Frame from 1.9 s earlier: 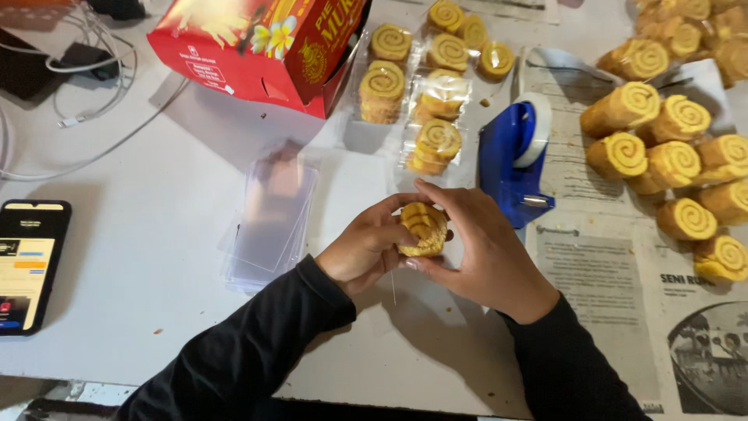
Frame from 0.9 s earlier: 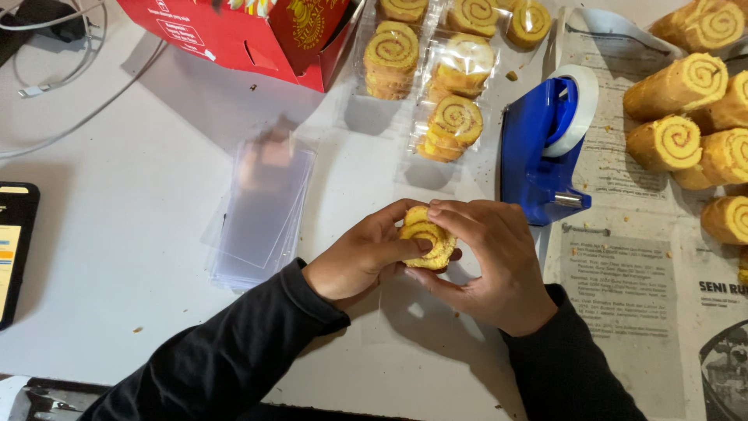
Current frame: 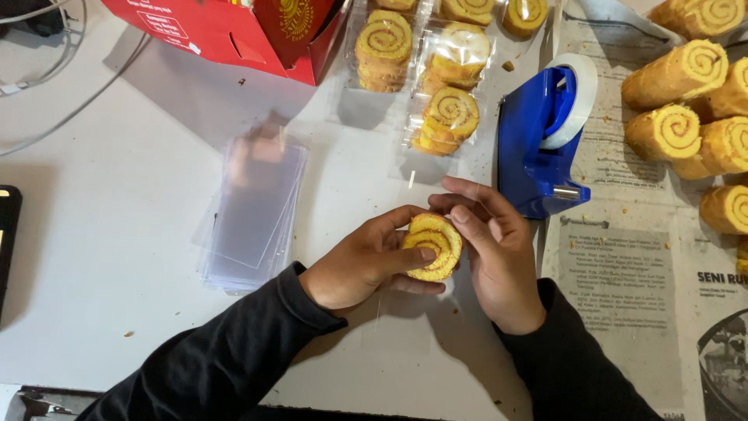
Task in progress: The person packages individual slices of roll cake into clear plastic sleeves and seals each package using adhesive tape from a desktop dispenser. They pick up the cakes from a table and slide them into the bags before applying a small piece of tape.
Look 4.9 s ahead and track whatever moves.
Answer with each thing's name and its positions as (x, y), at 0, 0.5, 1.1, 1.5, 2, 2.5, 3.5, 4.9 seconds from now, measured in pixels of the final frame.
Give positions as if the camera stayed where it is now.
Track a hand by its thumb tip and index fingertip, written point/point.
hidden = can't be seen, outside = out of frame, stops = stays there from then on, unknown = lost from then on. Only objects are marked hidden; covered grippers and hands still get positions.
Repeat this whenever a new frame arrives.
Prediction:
yellow roll cake slice: (431, 247) (422, 238) (422, 237) (420, 236) (416, 226) (410, 221) (417, 230) (427, 237)
clear plastic sleeve: (421, 257) (414, 252) (414, 250) (412, 249) (408, 242) (405, 237) (415, 232) (421, 236)
left hand: (434, 251)/(441, 228) (430, 241)/(438, 212) (429, 242)/(438, 208) (421, 229)/(435, 208) (416, 221)/(425, 196) (410, 216)/(419, 193) (421, 226)/(432, 204) (425, 239)/(442, 211)
right hand: (456, 211)/(446, 184) (442, 231)/(437, 221) (448, 227)/(438, 219) (432, 228)/(437, 217) (419, 264)/(429, 208) (411, 283)/(414, 260) (429, 234)/(441, 199) (439, 224)/(437, 205)

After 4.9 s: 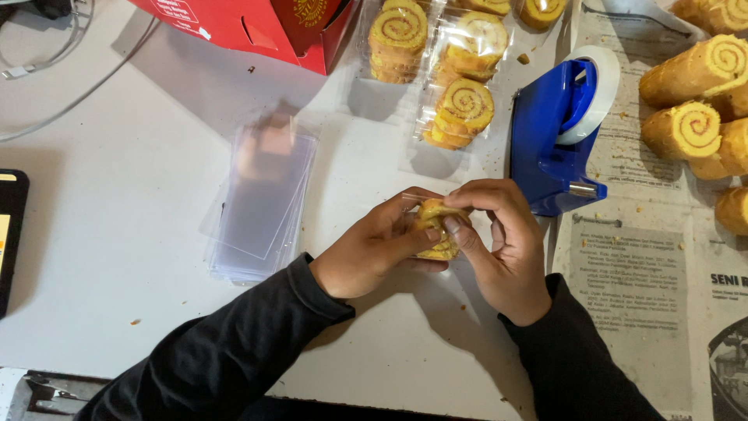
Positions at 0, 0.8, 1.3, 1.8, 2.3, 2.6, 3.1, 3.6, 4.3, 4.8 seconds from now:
clear plastic sleeve: (432, 229) (430, 232) (431, 231) (428, 230) (431, 232) (435, 232) (443, 229) (446, 229) (450, 228) (453, 227)
left hand: (436, 233)/(454, 205) (405, 184)/(446, 201) (402, 184)/(446, 198) (401, 182)/(447, 190) (404, 185)/(450, 198) (427, 223)/(448, 198) (444, 234)/(445, 206) (443, 228)/(443, 206) (446, 222)/(443, 207) (448, 224)/(434, 207)
right hand: (451, 218)/(450, 198) (454, 215)/(456, 197) (454, 217)/(453, 199) (448, 220)/(449, 207) (447, 218)/(453, 198) (450, 217)/(451, 204) (455, 219)/(465, 204) (456, 221)/(463, 205) (457, 219)/(469, 198) (461, 218)/(472, 192)

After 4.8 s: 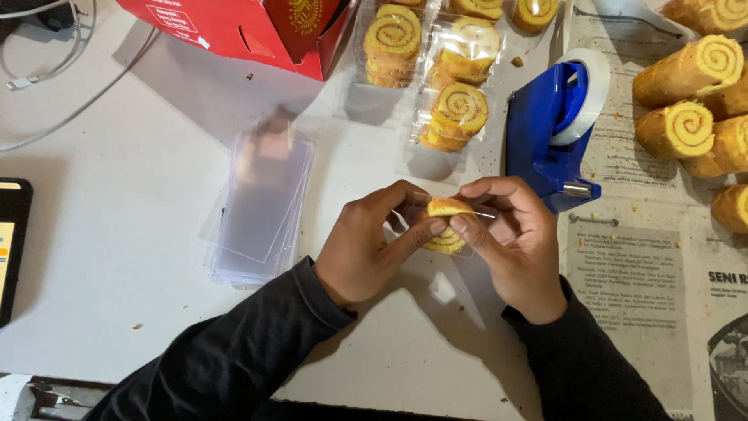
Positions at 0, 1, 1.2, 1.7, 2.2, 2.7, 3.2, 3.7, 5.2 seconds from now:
yellow roll cake slice: (446, 226) (439, 236) (435, 235) (447, 253) (448, 254) (448, 254) (450, 251) stops
clear plastic sleeve: (449, 228) (439, 236) (435, 235) (447, 253) (447, 254) (447, 254) (447, 251) stops
small piece of clear tape: hidden hidden hidden hidden (583, 195) (572, 201) (569, 223) (484, 239) (459, 221)
left hand: (443, 225)/(430, 209) (434, 228)/(427, 218) (424, 221)/(424, 214) (439, 245)/(437, 236) (441, 242)/(437, 235) (441, 246)/(438, 236) (442, 243)/(437, 234) stops
right hand: (457, 219)/(467, 193) (444, 231)/(457, 198) (502, 202)/(519, 173) (584, 154)/(582, 161) (593, 202)/(587, 212) (565, 206)/(568, 216) (567, 225)/(575, 237) (498, 239)/(491, 234) (448, 242)/(466, 220)

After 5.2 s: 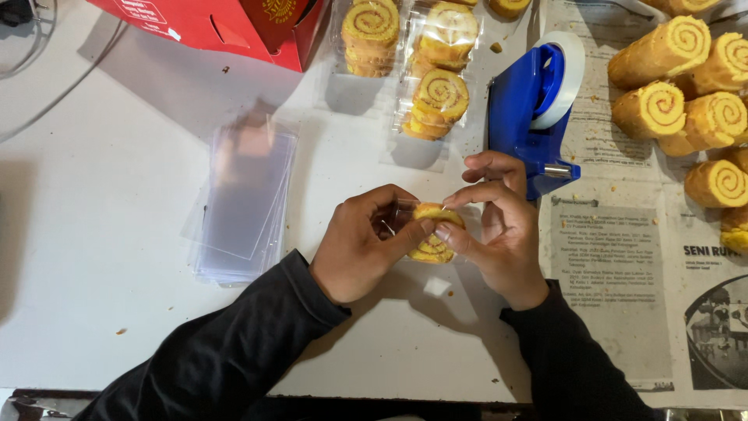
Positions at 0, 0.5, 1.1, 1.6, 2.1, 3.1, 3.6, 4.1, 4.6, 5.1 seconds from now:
yellow roll cake slice: (435, 233) (432, 240) (426, 243) (422, 240) (417, 237) (420, 234) (424, 240) (426, 240) (424, 240) (424, 246)
clear plastic sleeve: (434, 233) (430, 238) (428, 243) (423, 240) (418, 237) (420, 234) (425, 240) stops
small piece of clear tape: (444, 207) (446, 205) (448, 198) (440, 222) (437, 230) (444, 210) (446, 216) (443, 211) (441, 215) hidden
left hand: (430, 224)/(422, 217) (431, 226)/(428, 222) (424, 237)/(417, 222) (417, 226)/(414, 220) (416, 222)/(409, 217) (415, 220)/(411, 216) (422, 233)/(415, 223) (424, 237)/(417, 223) (426, 235)/(420, 224) (429, 241)/(424, 227)
right hand: (434, 227)/(451, 205) (439, 236)/(451, 200) (469, 208)/(454, 194) (448, 224)/(446, 217) (443, 235)/(438, 234) (459, 223)/(454, 218) (456, 219)/(457, 209) (432, 229)/(462, 202) (442, 224)/(463, 205) (448, 223)/(458, 210)

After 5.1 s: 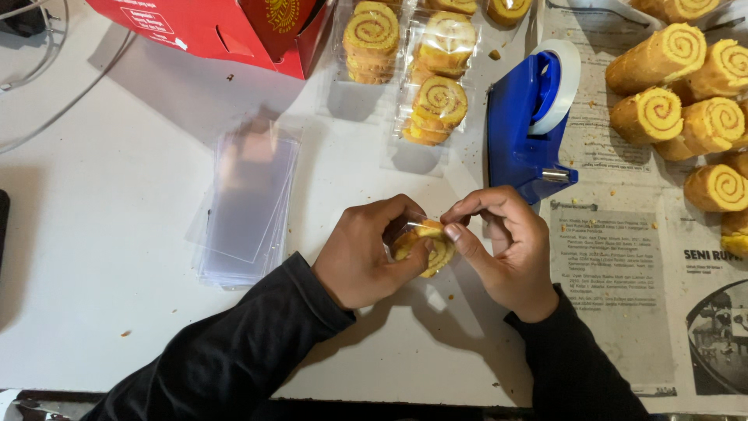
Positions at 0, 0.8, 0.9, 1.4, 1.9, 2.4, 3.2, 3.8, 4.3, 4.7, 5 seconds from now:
yellow roll cake slice: (424, 248) (436, 252) (436, 252) (441, 238) (445, 239) (446, 222) (439, 222) (431, 210) (477, 128) (448, 91) (441, 94)
clear plastic sleeve: (424, 246) (433, 252) (434, 252) (439, 239) (445, 239) (442, 223) (439, 222) (431, 210) (477, 132) (444, 94) (438, 96)
left hand: (428, 244)/(424, 230) (432, 254)/(434, 237) (433, 256)/(435, 236) (432, 239)/(438, 212) (434, 235)/(444, 228) (428, 226)/(434, 213) (427, 219)/(407, 177) (427, 205)/(403, 171) (397, 170)/(377, 155) (419, 220)/(414, 163) (424, 222)/(422, 154)
right hand: (447, 225)/(458, 212) (453, 222)/(452, 226) (452, 222)/(450, 228) (451, 224)/(452, 229) (443, 231)/(450, 221) (443, 245)/(445, 214) (452, 229)/(446, 198) (445, 216)/(455, 164) (493, 126)/(501, 65) (456, 91)/(440, 60) (454, 83)/(446, 73)

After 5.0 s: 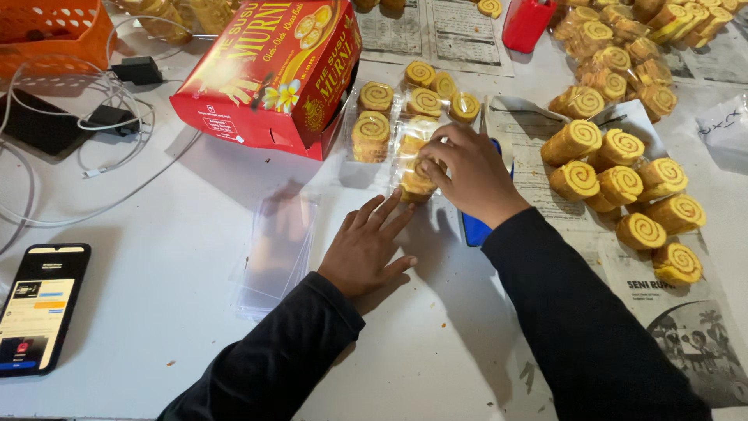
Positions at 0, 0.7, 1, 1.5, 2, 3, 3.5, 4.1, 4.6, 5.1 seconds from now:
clear plastic sleeve: hidden hidden hidden (279, 246) (282, 242) (273, 214) (409, 256) (420, 247) (407, 253) (512, 291)
left hand: (416, 260)/(410, 210) (395, 232)/(397, 215) (272, 228)/(235, 211) (264, 223)/(248, 227) (250, 219)/(243, 224) (250, 171)/(242, 177) (410, 238)/(405, 238) (425, 201)/(449, 196) (418, 212)/(443, 215) (544, 257)/(564, 270)
right hand: (429, 161)/(423, 155) (424, 192)/(420, 164) (408, 249)/(404, 241) (410, 258)/(405, 258) (411, 256)/(409, 259) (414, 255)/(408, 257) (424, 238)/(420, 235) (473, 225)/(502, 185) (672, 255)/(689, 242) (630, 237)/(663, 217)

